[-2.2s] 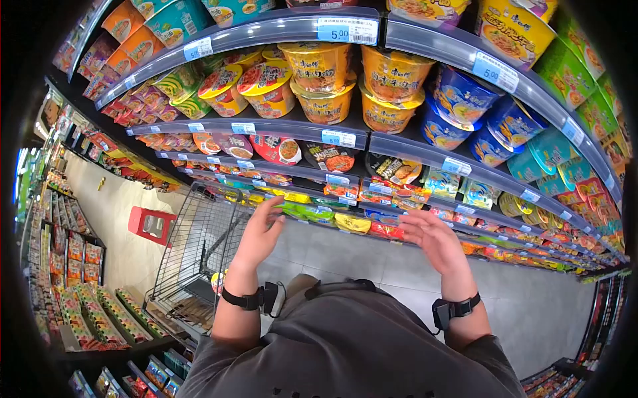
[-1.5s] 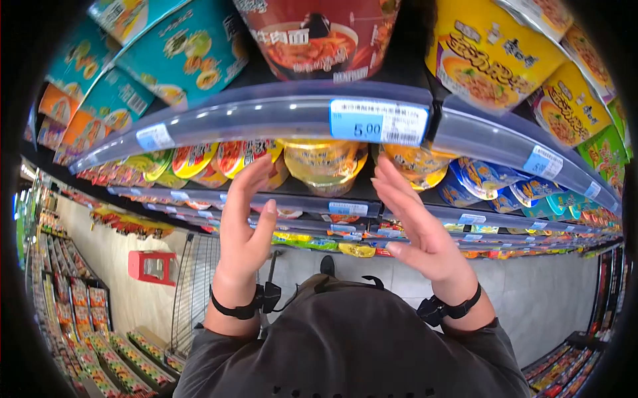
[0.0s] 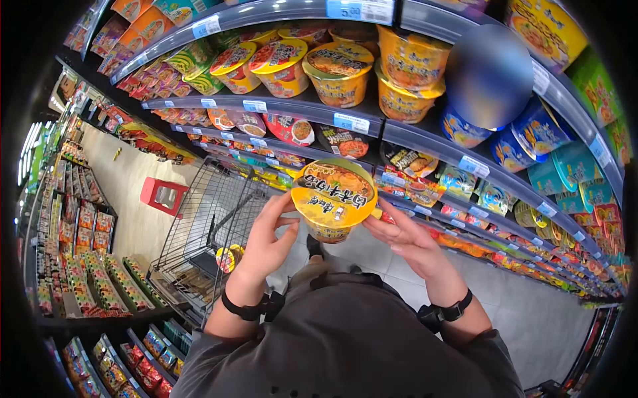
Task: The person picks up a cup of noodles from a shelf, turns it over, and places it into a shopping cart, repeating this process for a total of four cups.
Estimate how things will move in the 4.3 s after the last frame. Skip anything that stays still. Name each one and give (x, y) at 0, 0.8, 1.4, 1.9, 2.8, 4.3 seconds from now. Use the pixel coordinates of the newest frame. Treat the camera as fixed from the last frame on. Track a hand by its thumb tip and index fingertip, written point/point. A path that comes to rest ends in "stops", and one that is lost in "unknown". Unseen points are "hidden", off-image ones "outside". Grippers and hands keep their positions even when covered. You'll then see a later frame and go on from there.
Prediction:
yellow braised beef noodle cup: (334, 199) (281, 252) (197, 291) (166, 302) (181, 275) (211, 263)
left hand: (295, 227)/(296, 191) (257, 287)/(254, 254) (200, 322)/(186, 299) (172, 326)/(163, 309) (179, 289)/(179, 279) (185, 280)/(186, 277)
right hand: (393, 248)/(382, 201) (333, 284)/(316, 244) (236, 304)/(217, 274) (183, 314)/(177, 292) (183, 272)/(190, 264) (199, 241)/(204, 242)

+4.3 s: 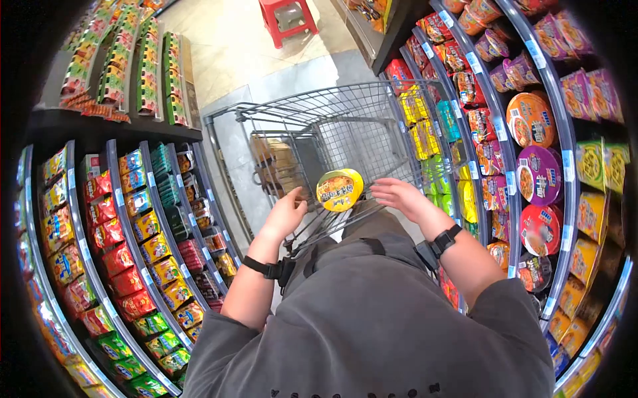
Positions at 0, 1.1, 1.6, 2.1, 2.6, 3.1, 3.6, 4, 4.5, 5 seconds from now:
yellow braised beef noodle cup: (592, 216) (592, 216) (592, 216) (592, 216) (592, 216) (563, 274) (568, 287) (538, 305) (509, 326) (436, 301)
left hand: (304, 203)/(300, 189) (311, 252)/(317, 228) (465, 281)/(477, 267) (513, 310)/(527, 300) (554, 310)/(567, 302) (567, 296)/(581, 282) (563, 311)/(582, 301) (525, 337)/(550, 324) (488, 357)/(515, 343) (387, 350)/(416, 330)
right hand: (384, 187)/(376, 182) (427, 314)/(424, 301) (480, 340)/(481, 331) (506, 352)/(511, 341) (533, 360)/(547, 341) (553, 337)/(563, 325) (549, 344)/(560, 336) (517, 368)/(527, 360) (494, 375)/(512, 351) (452, 356)/(461, 319)

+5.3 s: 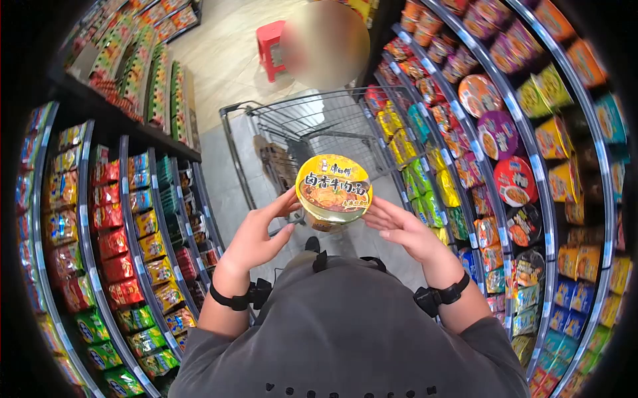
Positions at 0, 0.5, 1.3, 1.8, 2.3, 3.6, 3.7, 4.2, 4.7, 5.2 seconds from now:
yellow braised beef noodle cup: (334, 191) (306, 160) (365, 151) (363, 169) stops
left hand: (290, 228)/(295, 183) (268, 185)/(273, 153) (355, 143)/(350, 142) (357, 162)/(353, 169) (354, 150)/(350, 160) (323, 176)/(330, 167) (338, 176)/(345, 167) (458, 194)/(464, 186) (494, 215)/(498, 206) (515, 200)/(519, 191)
right hand: (382, 235)/(368, 197) (345, 192)/(338, 166) (376, 150)/(373, 153) (371, 159)/(370, 167) (373, 155)/(371, 160) (448, 235)/(441, 226) (456, 242)/(450, 233) (502, 290)/(499, 281) (524, 295)/(523, 287) (551, 281)/(549, 264)

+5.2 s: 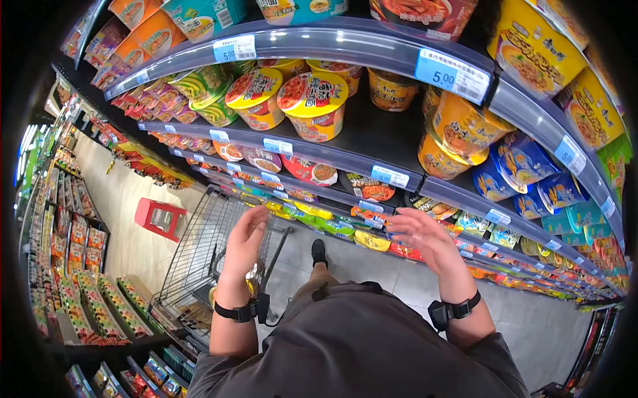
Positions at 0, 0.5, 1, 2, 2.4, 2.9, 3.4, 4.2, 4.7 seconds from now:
yellow and red tomato noodle cup: (314, 104) (314, 104) (311, 116) (312, 242) (280, 279) (196, 310) (165, 325) (178, 271) (227, 263)
left hand: (264, 225)/(265, 208) (266, 148)/(269, 123) (282, 135)/(284, 108) (281, 283)/(278, 248) (259, 313)/(250, 280) (194, 337)/(182, 312) (171, 348)/(161, 330) (179, 289)/(175, 275) (222, 270)/(225, 269)
right hand: (416, 234)/(399, 210) (384, 162)/(371, 133) (356, 145)/(354, 109) (383, 273)/(360, 234) (350, 309)/(323, 271) (236, 326)/(220, 298) (182, 335)/(175, 314) (180, 264)/(185, 258) (226, 253)/(229, 255)

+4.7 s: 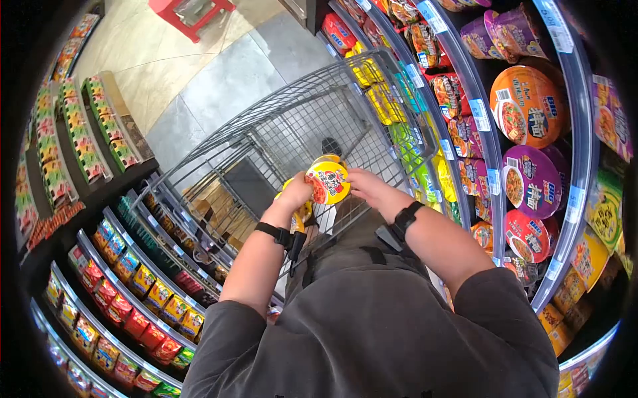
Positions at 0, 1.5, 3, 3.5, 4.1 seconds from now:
left hand: (313, 186)/(310, 176) (212, 295)/(203, 278) (425, 327)/(442, 312) (462, 337)/(476, 328) (501, 323)/(515, 318)
right hand: (343, 177)/(340, 174) (328, 228)/(321, 218) (452, 336)/(453, 329) (466, 338)/(468, 331) (499, 333)/(501, 324)

